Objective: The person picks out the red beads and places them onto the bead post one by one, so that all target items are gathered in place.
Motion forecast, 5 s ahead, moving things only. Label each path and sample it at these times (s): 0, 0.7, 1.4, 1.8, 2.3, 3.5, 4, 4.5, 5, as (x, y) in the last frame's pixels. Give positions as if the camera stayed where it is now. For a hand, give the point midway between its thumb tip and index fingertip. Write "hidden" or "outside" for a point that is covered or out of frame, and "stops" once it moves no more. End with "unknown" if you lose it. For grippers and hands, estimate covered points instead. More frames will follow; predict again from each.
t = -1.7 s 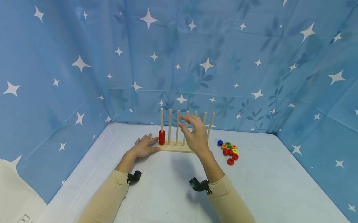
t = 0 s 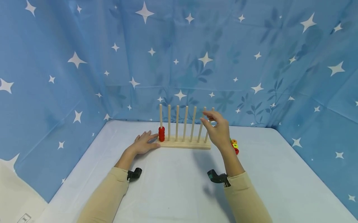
right hand: (205, 116) (220, 117) (225, 121) (226, 124) (227, 128) (227, 139) (227, 144) (226, 147) (226, 149)

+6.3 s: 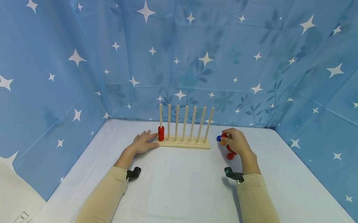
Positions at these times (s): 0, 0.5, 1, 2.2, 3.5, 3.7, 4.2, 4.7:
red wooden bead: (224, 136) (222, 131) (221, 123) (210, 117) (189, 110) (186, 110) (179, 107) (174, 104)
right hand: (225, 136) (224, 131) (222, 123) (211, 117) (190, 110) (186, 109) (180, 107) (175, 104)

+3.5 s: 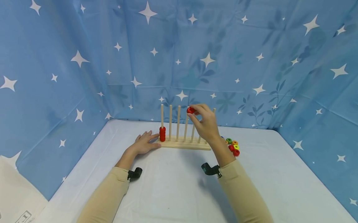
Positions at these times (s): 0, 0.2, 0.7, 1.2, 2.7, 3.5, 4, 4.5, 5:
red wooden bead: (191, 111) (188, 111) (181, 108) (175, 105) (163, 103) (162, 104) (162, 104) (162, 126) (162, 126)
right hand: (191, 110) (188, 110) (181, 108) (176, 105) (163, 103) stops

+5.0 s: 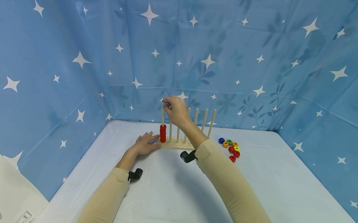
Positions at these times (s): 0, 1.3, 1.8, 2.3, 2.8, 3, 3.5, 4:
right hand: (165, 104) (169, 110) (174, 115) (178, 120) (183, 122) (186, 123) (195, 120) (204, 118)

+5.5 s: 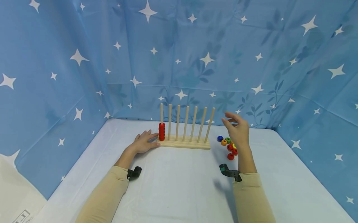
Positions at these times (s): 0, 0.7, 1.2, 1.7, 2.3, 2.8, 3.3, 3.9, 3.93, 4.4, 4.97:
red wooden bead: (230, 147) (230, 147) (230, 147) (230, 147) (230, 147) (230, 147) (230, 147) (230, 146) (230, 145) (228, 138) (227, 133)
right hand: (227, 116) (230, 121) (231, 126) (230, 132) (231, 140) (232, 144) (231, 147) (230, 148) (230, 148) (228, 138) (227, 133)

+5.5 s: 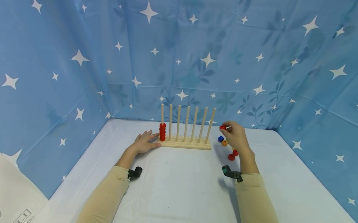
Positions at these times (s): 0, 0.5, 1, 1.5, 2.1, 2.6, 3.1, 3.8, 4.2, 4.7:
red wooden bead: (223, 128) (219, 125) (216, 121) (213, 119) (205, 119) (197, 116) (190, 110) (180, 107) (173, 105) (168, 104)
right hand: (224, 127) (220, 124) (218, 121) (214, 119) (205, 119) (198, 115) (190, 110) (180, 107) (174, 106) (168, 105)

